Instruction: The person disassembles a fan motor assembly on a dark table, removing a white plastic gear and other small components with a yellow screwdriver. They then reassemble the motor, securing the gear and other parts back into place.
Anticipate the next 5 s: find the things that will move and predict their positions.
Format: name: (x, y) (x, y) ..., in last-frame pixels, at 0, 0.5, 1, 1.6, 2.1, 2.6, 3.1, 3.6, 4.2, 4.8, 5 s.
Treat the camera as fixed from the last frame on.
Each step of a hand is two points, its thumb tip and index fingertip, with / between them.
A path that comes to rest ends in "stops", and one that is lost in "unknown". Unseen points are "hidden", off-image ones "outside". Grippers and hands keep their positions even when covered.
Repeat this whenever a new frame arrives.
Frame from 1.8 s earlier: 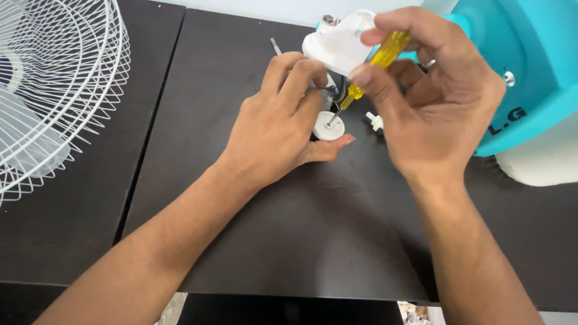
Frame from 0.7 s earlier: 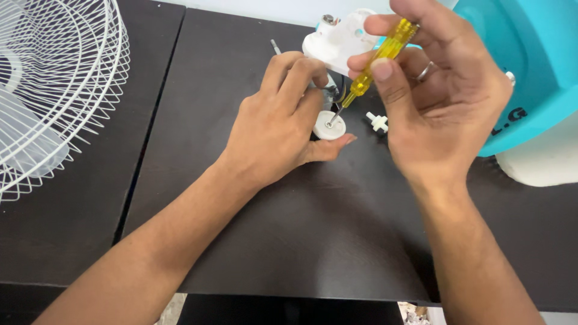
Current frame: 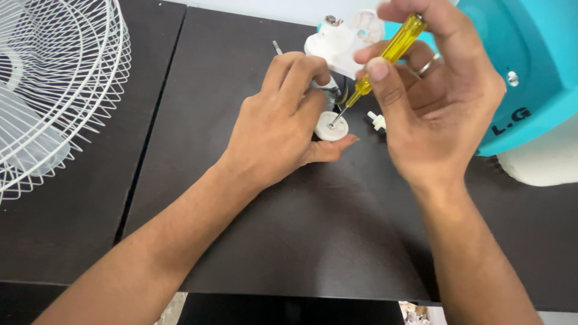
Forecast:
yellow screwdriver: (383, 63) (372, 63) (419, 45) (405, 74) (373, 86) (373, 79) (377, 78) (379, 86) (395, 100) (391, 102) (387, 104)
white plastic gear: (331, 126) (331, 125) (333, 117) (336, 91) (327, 95) (329, 94) (330, 90) (329, 86) (347, 89) stops
small metal screw: (331, 125) (331, 125) (331, 125) hidden hidden hidden hidden hidden (344, 86) stops
left hand: (343, 142)/(313, 114) (341, 140)/(312, 111) (347, 130)/(315, 109) (334, 95)/(328, 105) (324, 85)/(330, 113) (328, 90)/(334, 108) (336, 92)/(333, 101) (335, 92)/(324, 89) (351, 113)/(344, 68) stops
right hand: (370, 54)/(405, 5) (361, 56)/(401, 4) (437, 44)/(476, 1) (367, 67)/(361, 65) (341, 88)/(329, 80) (351, 76)/(333, 88) (348, 73)/(336, 88) (334, 107)/(337, 85) (362, 86)/(361, 80) (352, 87)/(357, 75) (353, 92)/(355, 84)

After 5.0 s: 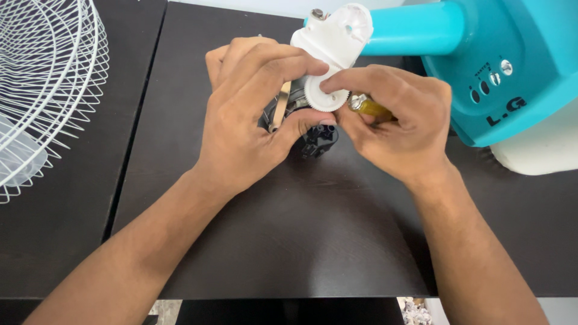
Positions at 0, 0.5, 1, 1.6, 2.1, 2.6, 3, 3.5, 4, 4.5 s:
yellow screwdriver: (370, 107) (386, 103) (444, 73) (422, 94) (388, 112) (365, 119) (378, 93) (449, 95) (433, 109) (435, 108)
white plastic gear: (326, 90) (325, 84) (320, 78) (322, 79) (320, 79) (311, 80) (317, 74) (319, 73) (317, 73) (323, 75)
small metal screw: (326, 90) (325, 85) (320, 78) (321, 81) (321, 79) (319, 82) (343, 70) (377, 52) (364, 61) (370, 58)
left hand: (336, 117)/(320, 70) (336, 113)/(316, 66) (325, 103)/(311, 66) (324, 102)/(313, 68) (325, 104)/(316, 65) (318, 98)/(319, 67) (322, 93)/(319, 64) (323, 97)/(317, 63) (323, 97)/(315, 63) (335, 105)/(310, 63)
right hand: (336, 96)/(336, 88) (350, 80)/(353, 58) (404, 38)/(406, 49) (383, 60)/(379, 63) (356, 80)/(351, 70) (318, 89)/(333, 77) (331, 78)/(340, 76) (373, 57)/(397, 53) (364, 57)/(411, 52) (373, 54)/(398, 49)

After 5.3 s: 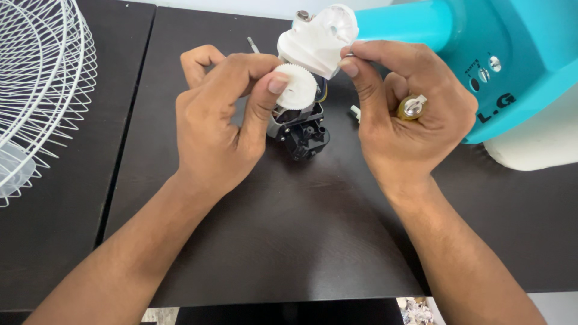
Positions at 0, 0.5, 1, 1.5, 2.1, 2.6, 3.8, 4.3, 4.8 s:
yellow screwdriver: (411, 108) (415, 108) (418, 97) (371, 118) (365, 132) (364, 134) (461, 64) (439, 82) (394, 107)
white plastic gear: (294, 87) (290, 81) (287, 82) (264, 60) (267, 60) (268, 63) (303, 81) (325, 127) (323, 118)
left hand: (286, 77)/(281, 77) (285, 76)/(275, 71) (285, 68)/(268, 60) (251, 49)/(229, 43) (255, 48)/(235, 45) (259, 52)/(238, 48) (288, 83)/(284, 69) (309, 136)/(309, 128) (310, 138)/(308, 129)
right hand: (351, 52)/(362, 51) (362, 49)/(370, 43) (365, 52)/(380, 50) (360, 121)/(334, 111) (357, 142)/(318, 122) (356, 145)/(317, 126) (445, 9)/(436, 6) (418, 22)/(415, 12) (360, 66)/(355, 58)

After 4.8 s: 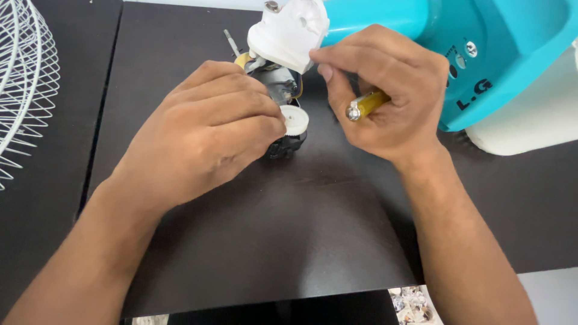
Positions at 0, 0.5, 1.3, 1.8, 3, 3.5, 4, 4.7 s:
yellow screwdriver: (367, 105) (367, 103) (365, 103) (349, 106) (332, 124) (334, 121) (333, 115) (336, 122)
white plastic gear: (291, 120) (290, 123) (281, 127) (279, 130) (282, 132) (283, 133) (288, 131) (291, 131)
fan motor assembly: (277, 88) (277, 88) (277, 88) (266, 104) (264, 107) (265, 108) (266, 108) (273, 92)
left hand: (279, 143)/(275, 134) (280, 148)/(278, 144) (275, 140)/(289, 104) (285, 164)/(275, 99) (294, 171)/(282, 84) (294, 166)/(283, 85) (289, 162)/(278, 103) (288, 155)/(276, 123)
right hand: (330, 62)/(321, 54) (327, 59)/(319, 53) (320, 64)/(315, 52) (319, 93)/(297, 91) (316, 120)/(284, 115) (302, 121)/(288, 120) (300, 115)/(287, 110) (308, 124)/(295, 114)

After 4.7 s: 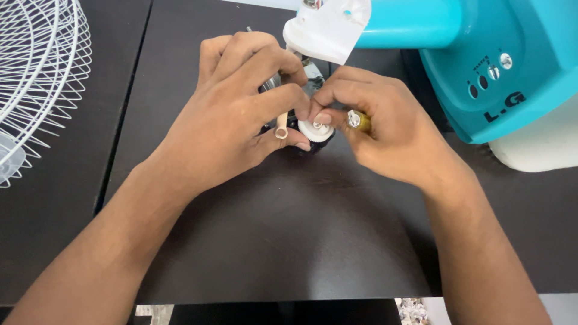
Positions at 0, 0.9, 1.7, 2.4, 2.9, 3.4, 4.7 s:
yellow screwdriver: (359, 121) (364, 115) (349, 124) (365, 96) (367, 97) (360, 97) outside
white plastic gear: (316, 126) (313, 126) (305, 124) (295, 129) (295, 129) (301, 127) (369, 158)
fan motor assembly: (303, 87) (302, 84) (299, 90) (290, 78) (267, 89) (279, 106) (279, 106)
left hand: (310, 150)/(303, 117) (304, 146)/(301, 119) (301, 141)/(297, 120) (306, 160)/(308, 98) (307, 164)/(308, 78) (316, 158)/(312, 137) (365, 187)/(409, 208)
right hand: (331, 121)/(320, 111) (321, 118)/(314, 108) (311, 131)/(317, 125) (320, 70)/(323, 63) (330, 59)/(334, 47) (321, 61)/(330, 47) outside

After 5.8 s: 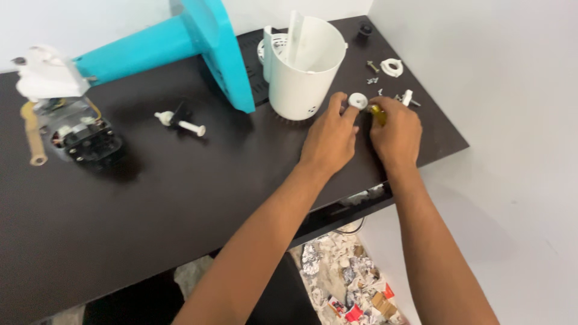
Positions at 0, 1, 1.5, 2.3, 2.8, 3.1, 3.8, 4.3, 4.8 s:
white shaft with black gearbox cover: (181, 122) (202, 136) (342, 132) (343, 105) (343, 105) (343, 105) (343, 105) (343, 105) (339, 112)
white cylindrical motor housing: (303, 69) (303, 69) (303, 69) (314, 36) (355, 1) (365, 4) (350, 3) (332, 5) (332, 5)
left hand: (355, 131)/(355, 114) (223, 140)/(203, 134) (330, 161)/(340, 142) (314, 71)/(319, 44) (350, 10)/(358, 5) (357, 7)/(364, 2) (346, 3)/outside (331, 70)/(345, 62) (326, 122)/(341, 98)
right hand: (379, 115)/(374, 101) (384, 114)/(384, 102) (383, 114)/(381, 103) (380, 117)/(378, 104) (375, 118)/(374, 104) (373, 119)/(372, 106) (372, 121)/(375, 107) (369, 113)/(374, 105) (363, 103)/(370, 103)

